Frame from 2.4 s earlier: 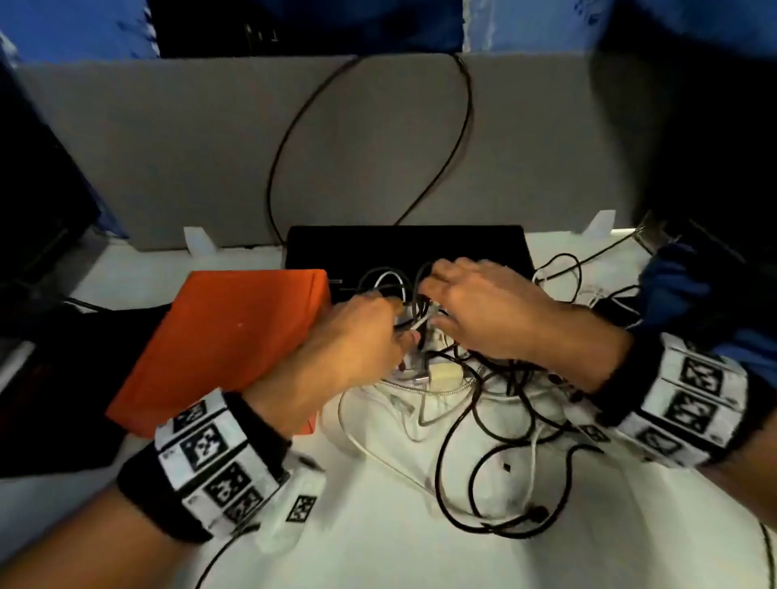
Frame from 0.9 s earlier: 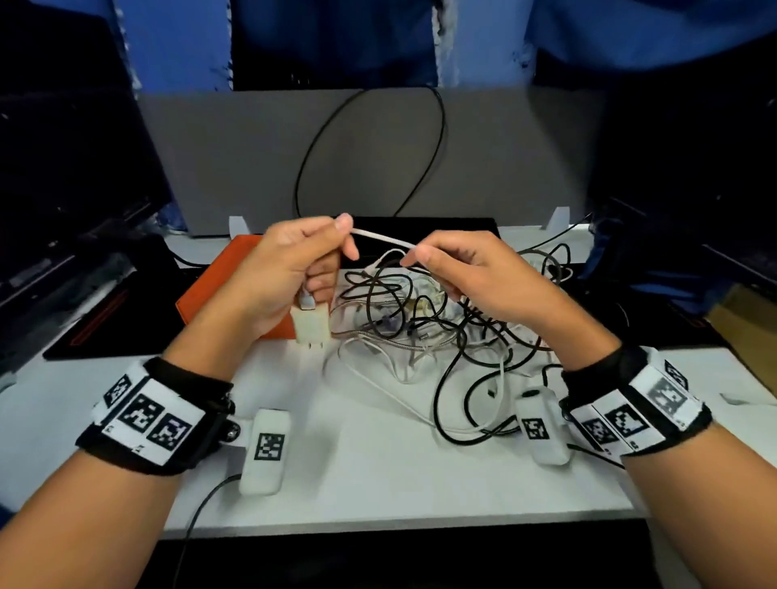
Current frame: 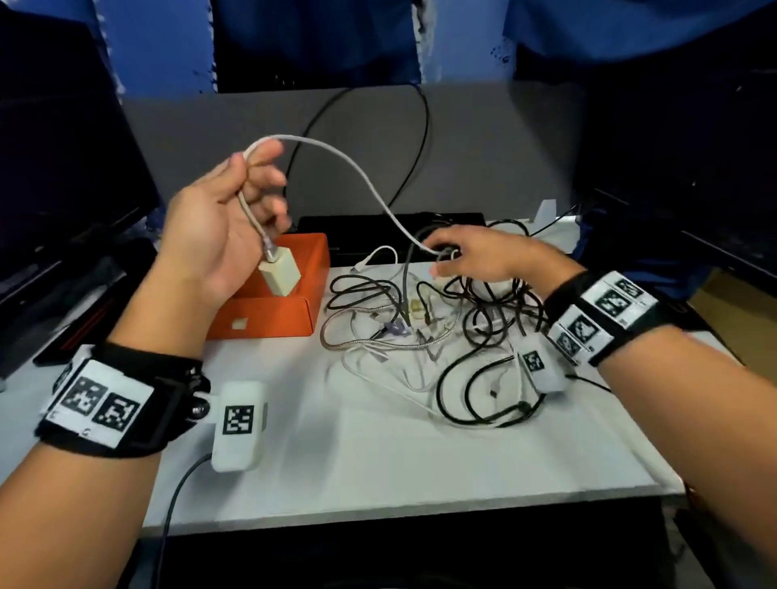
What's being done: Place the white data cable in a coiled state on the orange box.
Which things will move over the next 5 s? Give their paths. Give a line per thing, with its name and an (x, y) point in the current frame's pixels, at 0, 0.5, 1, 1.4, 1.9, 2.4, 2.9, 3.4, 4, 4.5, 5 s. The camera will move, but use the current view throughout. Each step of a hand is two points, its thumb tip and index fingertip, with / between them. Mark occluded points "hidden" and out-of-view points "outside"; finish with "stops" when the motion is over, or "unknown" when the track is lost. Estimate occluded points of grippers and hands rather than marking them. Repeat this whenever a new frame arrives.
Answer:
white charger plug with white cable: (279, 271) (312, 334) (287, 346) stops
pinkish-white spiral-wrapped data cable with flower charm: (346, 340) (346, 340) (375, 299) (371, 279) (347, 290) (347, 290) (347, 290) (377, 243) (418, 182) (469, 45) (337, 0)
thick black cable: (480, 389) (489, 387) (450, 380) (467, 356) (480, 372) stops
thin gray cable: (407, 261) (400, 246) (393, 231) (410, 236) (446, 209) (377, 186) (432, 220) (397, 244) (484, 194) hidden hidden
left hand: (243, 162)/(281, 151) (325, 249)/(343, 250) (407, 255)/(390, 244) (376, 226)/(373, 230) (335, 234)/(336, 234) (297, 168)/(316, 161) (387, 231)/(397, 234) (421, 288)/(415, 293) (393, 175)/(407, 175) (402, 237)/(397, 248) (326, 49)/(348, 77)
right hand: (430, 274)/(423, 249) (458, 346)/(468, 326) (390, 239)/(391, 231) (438, 274)/(450, 269) (477, 205)/(477, 221) (457, 244)/(471, 247) (455, 236)/(473, 251) (401, 229)/(396, 237) (414, 215)/(421, 223) (490, 39)/(484, 57) (469, 47)/(474, 81)

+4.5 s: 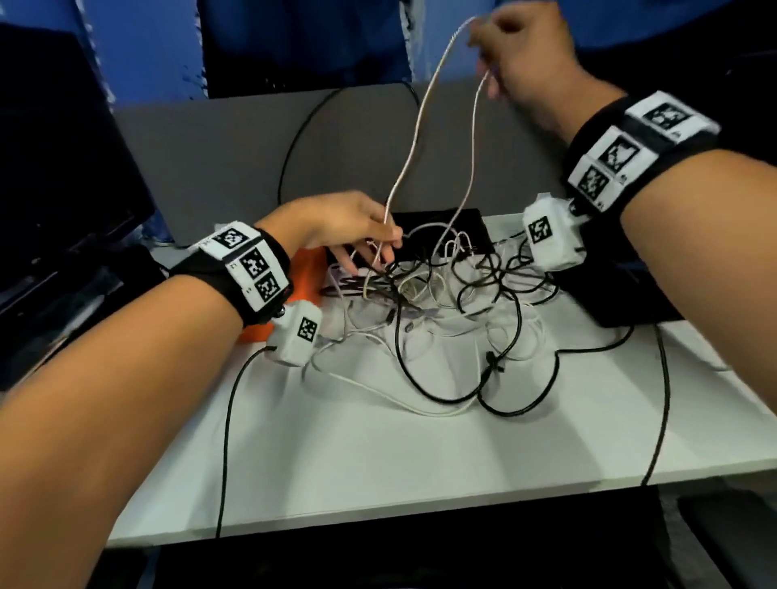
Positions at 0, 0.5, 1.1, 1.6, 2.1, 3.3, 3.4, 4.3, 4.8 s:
pinkish-white spiral-wrapped data cable with flower charm: (455, 36) outside (341, 6) (387, 125) (407, 204) (377, 198) (379, 208) (372, 249) (371, 247)
left hand: (397, 233)/(393, 245) (312, 47)/(335, 74) (357, 42)/(363, 68) (346, 133)/(361, 136) (368, 218)/(372, 260) (344, 227)/(342, 261) (340, 221)/(336, 262) (372, 227)/(394, 260) (372, 223)/(391, 255)
right hand: (476, 29)/(471, 48) (456, 38)/(462, 72) (414, 0)/outside (473, 181)/(506, 181) (449, 173)/(434, 189) (424, 182)/(409, 201) (416, 196)/(402, 211) (395, 221)/(390, 252) (383, 209)/(394, 250)

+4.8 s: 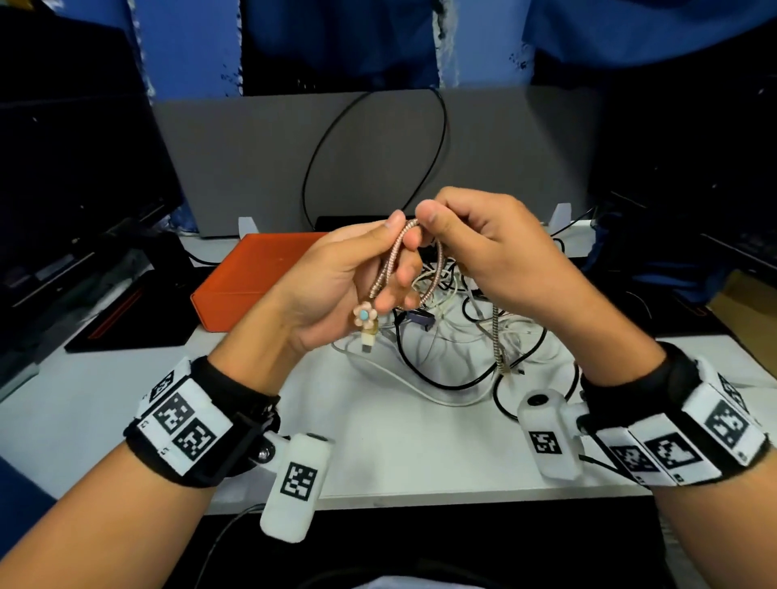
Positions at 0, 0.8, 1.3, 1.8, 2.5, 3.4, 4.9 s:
pinkish-white spiral-wrapped data cable with flower charm: (401, 243) (397, 224) (404, 263) (408, 251) (387, 218) (412, 225) (398, 231)
left hand: (404, 220)/(422, 251) (407, 226)/(419, 237) (403, 247)/(427, 269) (414, 207)/(452, 246) (390, 210)/(404, 199) (382, 175)/(445, 193) (379, 170)/(395, 215)
right hand: (417, 207)/(424, 247) (411, 294)/(412, 307) (416, 218)/(427, 266) (433, 190)/(445, 241) (398, 287)/(399, 299) (444, 196)/(438, 234) (418, 227)/(409, 266)

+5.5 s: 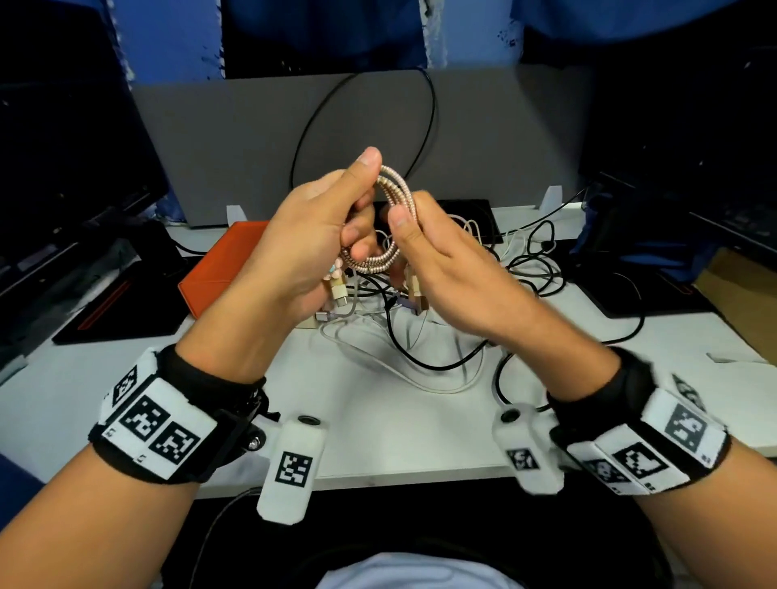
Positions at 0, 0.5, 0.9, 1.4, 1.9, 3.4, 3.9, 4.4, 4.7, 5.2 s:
pinkish-white spiral-wrapped data cable with flower charm: (382, 221) (397, 234) (399, 233) (412, 227) (398, 238) (388, 224) (394, 222) (381, 222) (375, 234) (391, 217)
left hand: (378, 157)/(366, 208) (392, 165)/(392, 223) (370, 178)/(357, 223) (399, 224)/(395, 214) (408, 224)/(389, 212) (373, 163)/(375, 196) (379, 161)/(398, 188) (380, 170)/(391, 170) (376, 182)/(372, 210) (394, 258)/(365, 166)
right hand: (391, 211)/(385, 218) (397, 195)/(399, 236) (402, 194)/(427, 235) (407, 194)/(432, 230) (399, 201)/(424, 248) (426, 222)/(416, 227) (411, 204)/(395, 200) (388, 200)/(377, 220) (389, 260)/(371, 237) (431, 210)/(407, 196)

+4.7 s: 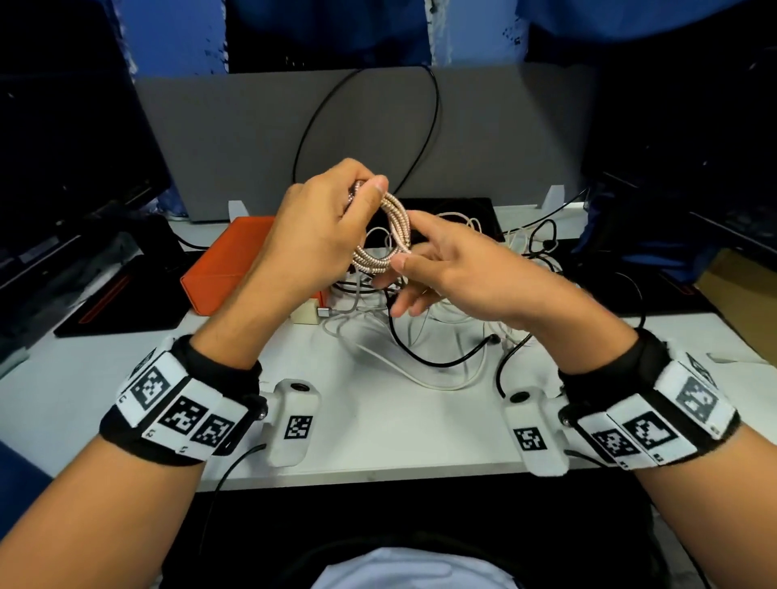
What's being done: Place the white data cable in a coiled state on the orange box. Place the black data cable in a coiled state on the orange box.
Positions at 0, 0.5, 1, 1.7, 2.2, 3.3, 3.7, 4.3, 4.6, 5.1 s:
pinkish-white spiral-wrapped data cable with flower charm: (381, 228) (397, 212) (403, 195) (394, 193) (385, 196) (260, 230) (253, 223) stops
left hand: (381, 178)/(377, 206) (398, 254)/(369, 161) (392, 228)/(369, 140) (367, 199)/(383, 211) (365, 202)/(372, 203) (257, 232)/(249, 235) (287, 184)/(283, 179) (413, 267)/(412, 261) (407, 265)/(406, 234) (412, 225)/(423, 223)
right hand: (392, 256)/(375, 233) (435, 207)/(411, 192) (442, 192)/(426, 170) (434, 199)/(422, 168) (420, 224)/(410, 182) (436, 344)/(424, 328) (438, 320)/(432, 308) (454, 304)/(451, 297) (475, 283)/(475, 263) (482, 283)/(477, 278)

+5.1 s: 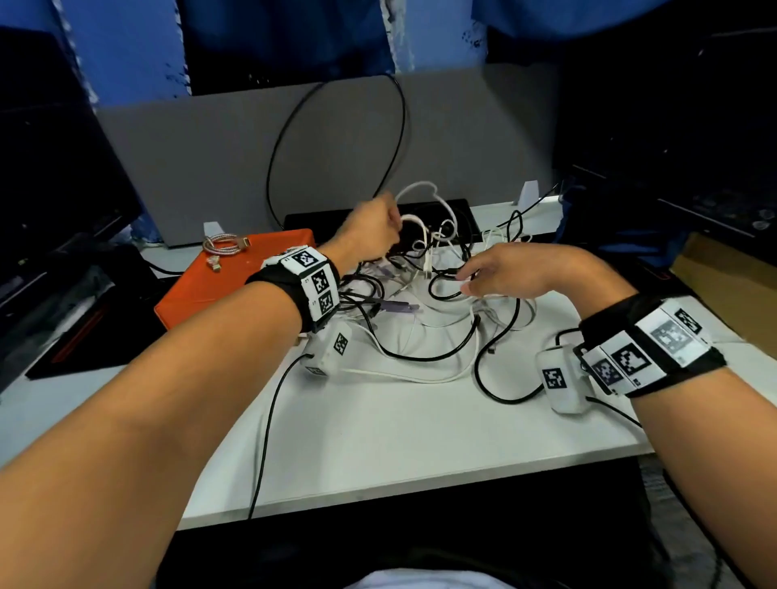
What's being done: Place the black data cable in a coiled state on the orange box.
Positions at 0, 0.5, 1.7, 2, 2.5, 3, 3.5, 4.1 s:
black data cable: (447, 282) (449, 283) (451, 127) (447, 150) (413, 199) (401, 151) (407, 174) (415, 201)
left hand: (389, 233)/(398, 230) (428, 261)/(428, 255) (443, 221)/(448, 218) (456, 265)/(449, 253) (391, 175)/(398, 174) (426, 115)/(435, 101) (424, 153)/(436, 162) (422, 236)/(428, 232)
right hand: (459, 287)/(455, 281) (458, 286)/(454, 283) (472, 131)/(463, 152) (466, 127)/(466, 135) (463, 182)/(477, 204) (454, 200)/(444, 190) (436, 148)/(407, 187) (436, 189)/(458, 175)

